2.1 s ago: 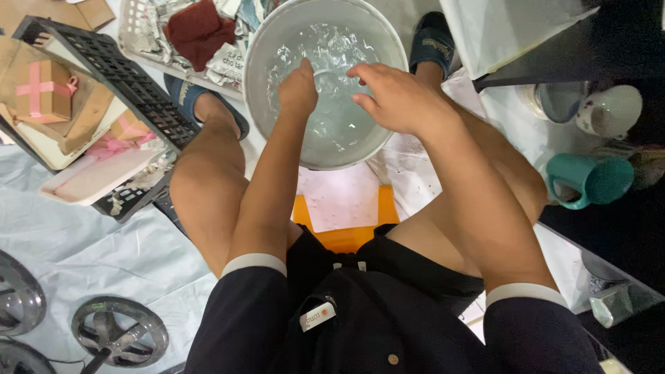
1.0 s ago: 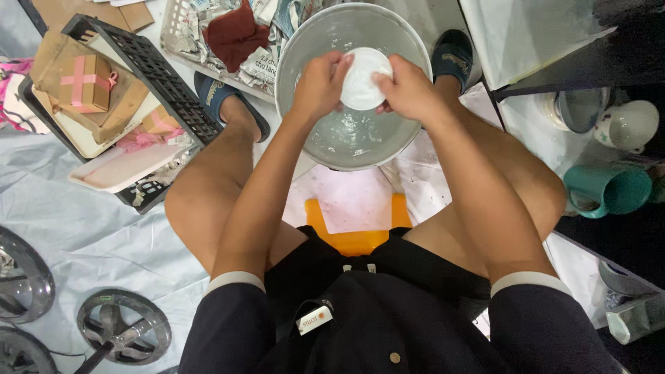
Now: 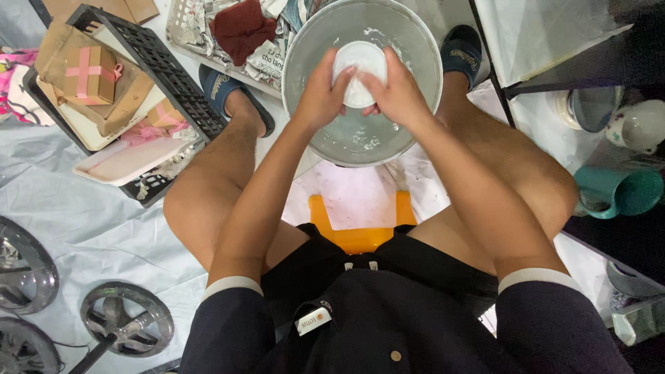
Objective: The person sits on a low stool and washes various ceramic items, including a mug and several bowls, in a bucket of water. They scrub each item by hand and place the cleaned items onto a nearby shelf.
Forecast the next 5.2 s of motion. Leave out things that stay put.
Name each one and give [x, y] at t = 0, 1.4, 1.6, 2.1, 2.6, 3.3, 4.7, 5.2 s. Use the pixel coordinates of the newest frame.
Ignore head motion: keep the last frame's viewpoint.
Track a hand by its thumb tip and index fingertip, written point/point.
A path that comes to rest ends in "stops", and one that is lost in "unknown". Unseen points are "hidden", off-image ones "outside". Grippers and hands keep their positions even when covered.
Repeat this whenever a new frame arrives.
small white bowl with blue pattern: [359, 74] [361, 73] [362, 87] [361, 120] [365, 83] [366, 76] [356, 88] [365, 124]
left hand: [352, 68]/[350, 56] [342, 72]/[357, 63] [343, 87]/[353, 79] [353, 113]/[357, 105] [352, 72]/[355, 63] [354, 77]/[349, 70] [335, 91]/[337, 78] [355, 115]/[357, 109]
right hand: [367, 77]/[373, 61] [394, 94]/[383, 72] [395, 93]/[388, 68] [394, 90]/[388, 67] [377, 83]/[381, 78] [374, 74]/[378, 79] [385, 101]/[381, 75] [388, 95]/[383, 71]

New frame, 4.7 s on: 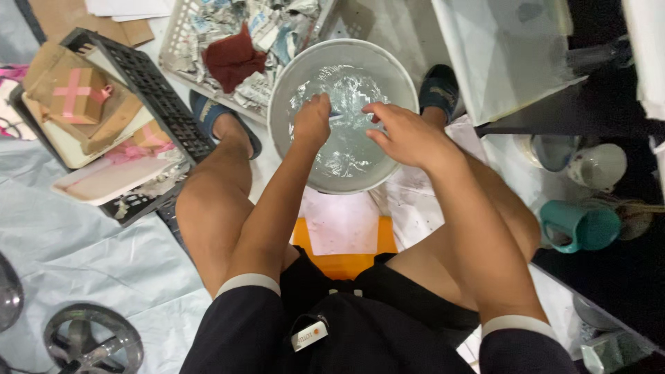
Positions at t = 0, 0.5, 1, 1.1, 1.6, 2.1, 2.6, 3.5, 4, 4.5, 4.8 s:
small white bowl with blue pattern: [344, 116] [351, 149] [358, 140] [356, 131] [335, 122] [335, 112] [335, 110] [329, 92] [347, 146] [371, 118] [357, 104]
left hand: [323, 117]/[325, 105] [342, 140]/[344, 134] [351, 129]/[349, 128] [346, 121]/[344, 120] [326, 126]/[321, 111] [329, 111]/[320, 103] [330, 110]/[322, 93] [317, 96]/[324, 82] [341, 135]/[337, 125] [363, 106]/[368, 107] [347, 90]/[350, 84]
right hand: [370, 134]/[368, 110] [373, 128]/[369, 106] [373, 123]/[367, 102] [370, 125]/[363, 104] [351, 119]/[350, 104] [348, 100]/[349, 94] [344, 101]/[347, 95] [355, 128]/[343, 97] [364, 128]/[359, 108] [378, 113]/[379, 85] [363, 99]/[364, 90]

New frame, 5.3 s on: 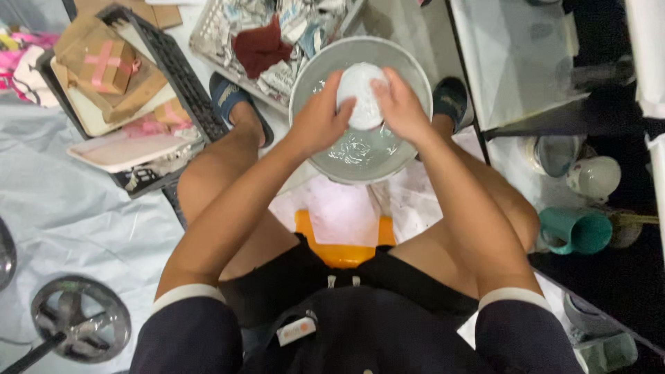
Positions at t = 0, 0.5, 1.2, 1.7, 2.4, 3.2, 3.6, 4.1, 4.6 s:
small white bowl with blue pattern: [363, 96] [366, 94] [366, 102] [353, 138] [370, 118] [362, 100] [377, 75] [392, 63] [382, 66]
left hand: [355, 106]/[348, 78] [355, 95]/[351, 74] [353, 95]/[351, 91] [343, 130]/[346, 124] [360, 103]/[357, 101] [351, 92]/[348, 79] [344, 104]/[350, 73] [346, 117]/[341, 98] [346, 117]/[341, 99]
right hand: [374, 85]/[370, 85] [376, 82]/[379, 71] [384, 121]/[384, 88] [395, 119]/[394, 93] [384, 123]/[390, 103] [367, 101]/[368, 104] [397, 81]/[393, 70] [402, 74]/[400, 74] [398, 67]/[399, 77]

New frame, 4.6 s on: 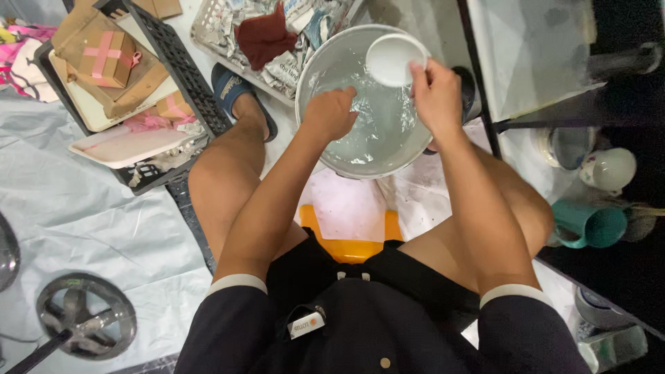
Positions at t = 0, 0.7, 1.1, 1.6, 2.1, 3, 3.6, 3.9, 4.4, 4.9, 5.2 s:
small white bowl with blue pattern: [396, 60] [378, 55] [387, 62] [389, 75] [423, 59] [613, 127] [600, 127] [576, 140] stops
left hand: [357, 113]/[352, 94] [373, 107]/[372, 90] [377, 107]/[376, 92] [365, 111]/[366, 96] [357, 112]/[360, 98] [390, 125]/[392, 112] [386, 123]/[389, 107] [385, 123]/[389, 107] [411, 118]/[419, 80] [385, 112]/[385, 66] [386, 86]/[393, 51]
right hand: [413, 62]/[414, 72] [414, 37]/[418, 55] [429, 39]/[430, 57] [427, 55]/[426, 69] [441, 53]/[435, 73] [569, 130]/[542, 139] [566, 128]/[542, 143] [574, 132]/[544, 137] [592, 152]/[579, 146] [400, 115]/[400, 80] [433, 83]/[428, 66]

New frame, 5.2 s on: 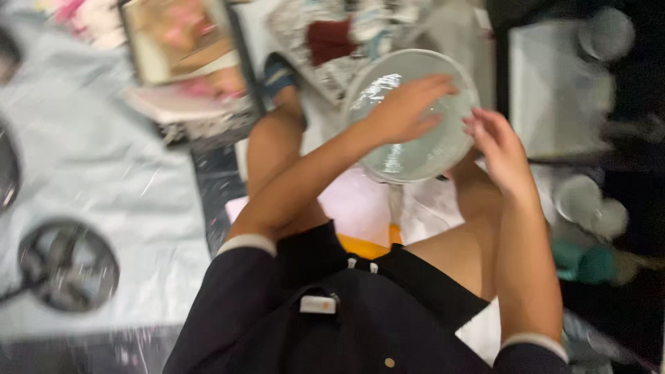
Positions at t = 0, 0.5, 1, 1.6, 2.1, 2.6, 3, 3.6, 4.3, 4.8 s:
small white bowl with blue pattern: [606, 34] [585, 50] [617, 60] [431, 126] [414, 150] [410, 133] [414, 124] [429, 112] stops
left hand: [438, 120]/[452, 92] [446, 154]/[460, 133] [431, 136]/[443, 118] [416, 122]/[417, 104] [408, 122]/[410, 104] [403, 121]/[407, 104] [408, 122]/[402, 94] [419, 108]/[419, 96] [423, 115]/[425, 87] [422, 110]/[422, 88]
right hand: [479, 127]/[475, 111] [584, 57]/[558, 62] [610, 63]/[583, 75] [448, 124]/[445, 113] [425, 150]/[425, 143] [419, 137]/[414, 133] [423, 124]/[419, 121] [440, 106]/[438, 108] [434, 112]/[433, 98] [428, 118]/[430, 101]

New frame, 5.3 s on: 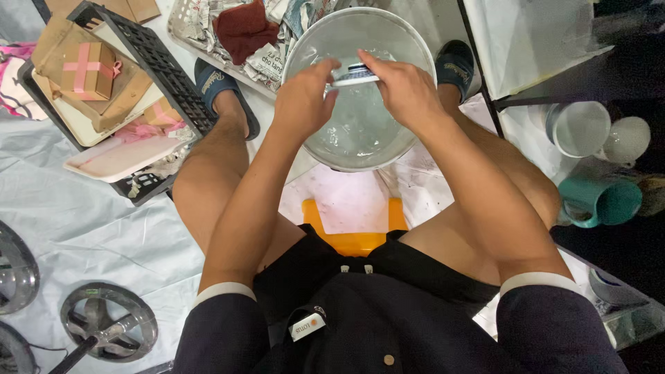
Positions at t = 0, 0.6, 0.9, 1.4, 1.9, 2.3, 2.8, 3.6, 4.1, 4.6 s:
small white bowl with blue pattern: [354, 78] [374, 93] [363, 122] [344, 106] [348, 94] [348, 83] [349, 83] [355, 83] [356, 68] [363, 72]
left hand: [335, 95]/[336, 65] [342, 121]/[338, 95] [333, 115]/[336, 102] [334, 104]/[323, 84] [334, 82]/[333, 82] [342, 91]/[327, 61] [343, 92]/[329, 59] [349, 80]/[341, 65] [345, 98]/[334, 46] [348, 123]/[339, 98]
right hand: [378, 81]/[361, 50] [385, 85]/[388, 78] [376, 115]/[375, 107] [359, 101]/[358, 101] [366, 85]/[365, 82] [362, 83]/[364, 71] [359, 84]/[359, 69] [365, 68]/[363, 71] [371, 70]/[361, 47] [380, 68]/[375, 54]

